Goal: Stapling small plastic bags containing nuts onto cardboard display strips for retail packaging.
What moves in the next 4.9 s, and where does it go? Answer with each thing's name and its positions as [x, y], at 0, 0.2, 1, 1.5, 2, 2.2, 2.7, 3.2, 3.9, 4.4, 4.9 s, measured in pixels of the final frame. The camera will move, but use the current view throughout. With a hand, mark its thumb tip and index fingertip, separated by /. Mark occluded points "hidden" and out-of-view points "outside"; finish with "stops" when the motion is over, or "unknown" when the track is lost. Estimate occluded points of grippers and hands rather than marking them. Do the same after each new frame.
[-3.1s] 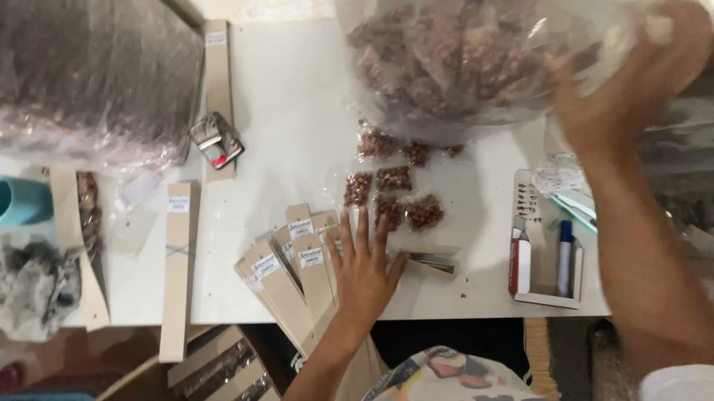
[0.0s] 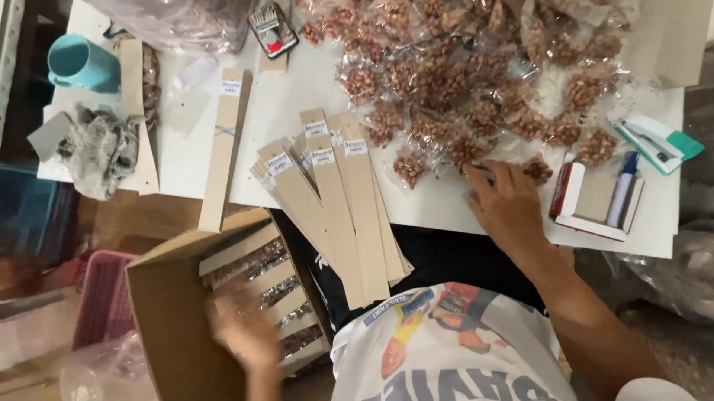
beige stapler: [482, 174] [472, 179] [417, 240] [417, 216] [421, 199] [416, 209] [410, 122] [358, 126] [366, 116] [368, 120] [358, 114]
labelled cardboard strip: [340, 223] [337, 214] [347, 205] [336, 217] [265, 177] [279, 98] [350, 86] [342, 91] [283, 81] [280, 90] [282, 88]
small bag of nuts: [409, 167] [409, 167] [409, 167] [414, 182] [418, 175] [409, 178] [379, 189] [345, 177] [336, 171] [332, 177] [331, 176]
left hand: [230, 294]/[234, 288] [381, 281]/[343, 254] [391, 289]/[349, 264] [354, 297]/[332, 271] [298, 277]/[298, 279] [326, 208]/[338, 205] [370, 166]/[376, 151] [355, 174]/[342, 168] [314, 155]/[324, 152] [313, 158]/[319, 164] [311, 160]/[319, 160]
right hand: [468, 193]/[469, 168] [470, 191]/[474, 154] [406, 246]/[406, 241] [434, 207]/[412, 188] [433, 195]/[427, 188] [393, 221]/[393, 213] [382, 138]/[389, 116] [360, 78]/[365, 120] [370, 136]/[372, 105] [378, 137]/[377, 107] [361, 128]/[369, 100]

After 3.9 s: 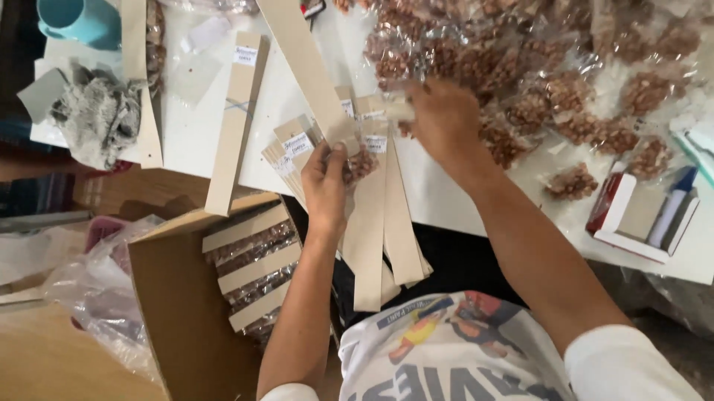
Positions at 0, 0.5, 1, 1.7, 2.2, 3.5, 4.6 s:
beige stapler: [402, 109] [401, 112] [391, 104] [387, 117] [379, 125] [442, 167] [485, 140]
labelled cardboard strip: [303, 56] [298, 65] [298, 63] [323, 72] [351, 76] [356, 117] [423, 120]
small bag of nuts: hidden hidden [392, 88] [370, 165] [376, 181] [418, 209] hidden
left hand: [339, 149]/[350, 146] [338, 152]/[343, 158] [336, 154]/[344, 154] [346, 145]/[361, 152] [372, 170]/[385, 185] [395, 181]/[406, 193] [431, 190]/[440, 192]
right hand: [400, 130]/[406, 95] [407, 130]/[410, 97] [389, 118]/[402, 88] [364, 122]/[375, 120] [365, 105]/[360, 116] [425, 162]/[439, 160] [486, 129]/[464, 124]

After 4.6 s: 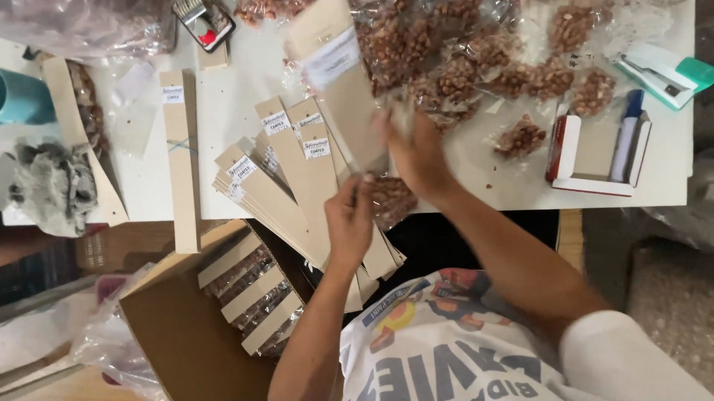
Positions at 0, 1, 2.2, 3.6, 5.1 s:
beige stapler: [402, 120] [412, 106] [494, 115] [540, 41] [427, 68]
labelled cardboard strip: [351, 111] [364, 98] [368, 99] [374, 89] [389, 98]
left hand: [373, 180]/[384, 179] [378, 159]/[372, 134] [371, 140]/[362, 128] [375, 120]/[368, 109] [349, 104]/[394, 97]
right hand: [395, 110]/[381, 108] [394, 129]/[404, 117] [490, 124]/[487, 92] [499, 51]/[514, 64] [405, 90]/[422, 93]

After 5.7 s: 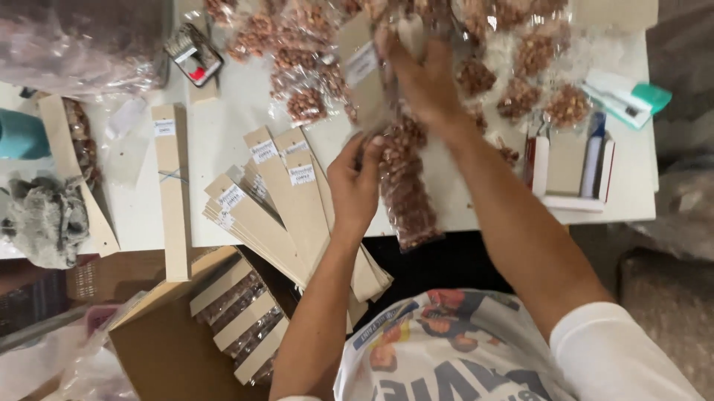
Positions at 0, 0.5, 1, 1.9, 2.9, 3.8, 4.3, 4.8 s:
beige stapler: [408, 42] [412, 87] [388, 56] [412, 69] [514, 127] [408, 217] [510, 215] [487, 199]
labelled cardboard strip: [385, 128] [376, 130] [383, 139] [386, 140] [379, 147] [377, 143] [301, 212] [125, 385]
left hand: [381, 141]/[383, 125] [348, 126]/[344, 118] [358, 127]/[369, 152] [339, 107]/[367, 102] [339, 104]/[341, 95] [340, 105]/[331, 93] [254, 251]/[268, 206] outside/[110, 397]
right hand: [413, 27]/[382, 59] [395, 105]/[404, 107] [378, 21]/[364, 53] [387, 88]/[393, 89] [473, 122]/[481, 144] [404, 225]/[408, 198] [475, 230]/[472, 210] [549, 164]/[546, 164]

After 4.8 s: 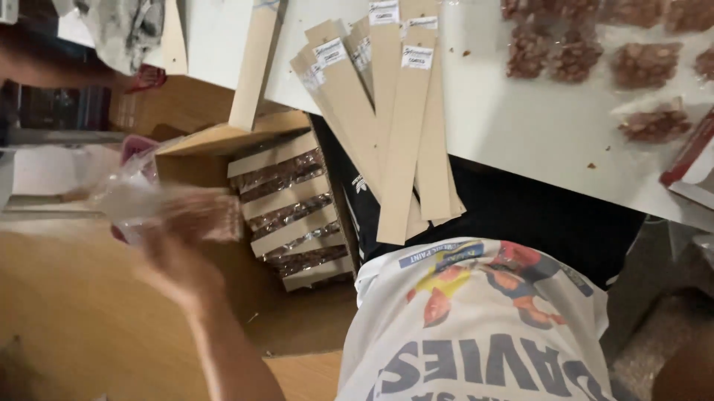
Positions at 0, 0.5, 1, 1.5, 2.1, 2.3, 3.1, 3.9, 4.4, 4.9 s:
beige stapler: [629, 164] [595, 153] [589, 89] [590, 39] outside outside [508, 120] outside [535, 21] outside
labelled cardboard strip: [406, 134] [402, 139] [335, 75] outside outside outside outside outside outside outside
small bag of nuts: [575, 58] [575, 58] [575, 58] [505, 97] [510, 76] [481, 75] [485, 75] [484, 90] [497, 101] [508, 95]
left hand: [151, 221]/[158, 215] [403, 227]/[368, 187] [357, 186]/[349, 180] [516, 28]/[538, 62] [517, 41]/[527, 36] [506, 60]/[493, 14] [504, 27]/[509, 38] [494, 42]/[487, 65] [502, 27]/[510, 54] [526, 62]/[530, 72]
right hand: [694, 158]/[686, 159] [610, 172]/[630, 117] [598, 88]/[604, 69] [550, 58]/[579, 18] outside outside [487, 85]/[505, 79] outside [518, 44]/outside outside

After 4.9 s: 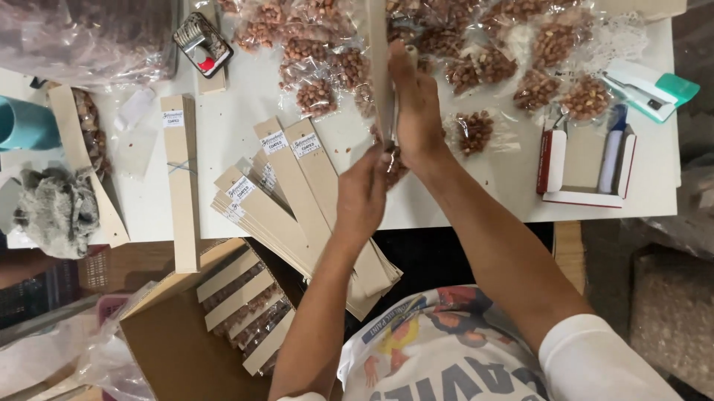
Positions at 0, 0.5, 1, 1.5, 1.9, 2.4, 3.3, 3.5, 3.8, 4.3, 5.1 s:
beige stapler: [399, 95] [423, 164] [482, 155] [358, 137] [390, 115] [410, 113] [433, 92] [375, 130] [361, 136] [384, 128] [364, 150]
labelled cardboard strip: [379, 67] [366, 81] [406, 113] [280, 122] [314, 104] [336, 103] [329, 105] [333, 105] [330, 110] [310, 105] [270, 129]
small bag of nuts: [393, 169] [405, 229] [429, 252] [369, 241] [397, 219] [408, 214] [387, 190] [383, 192] [379, 201] [370, 189] [369, 208]
left hand: [381, 156]/[392, 156] [384, 183]/[389, 206] [417, 216]/[430, 220] [341, 223]/[347, 218] [362, 200]/[374, 205] [371, 194]/[383, 216] [358, 178]/[371, 171] [358, 182]/[372, 175] [349, 192]/[360, 179] [329, 167]/[329, 157] [331, 181]/[342, 185]
right hand: [395, 58]/[375, 94] [405, 191]/[419, 147] [587, 150]/[582, 149] [586, 137]/[580, 119] [442, 163]/[446, 160] [413, 137]/[422, 129] [410, 81]/[407, 81] [361, 96]/[360, 117] [363, 111]/[358, 140] [366, 148]/[375, 147] [357, 147]/[372, 132]

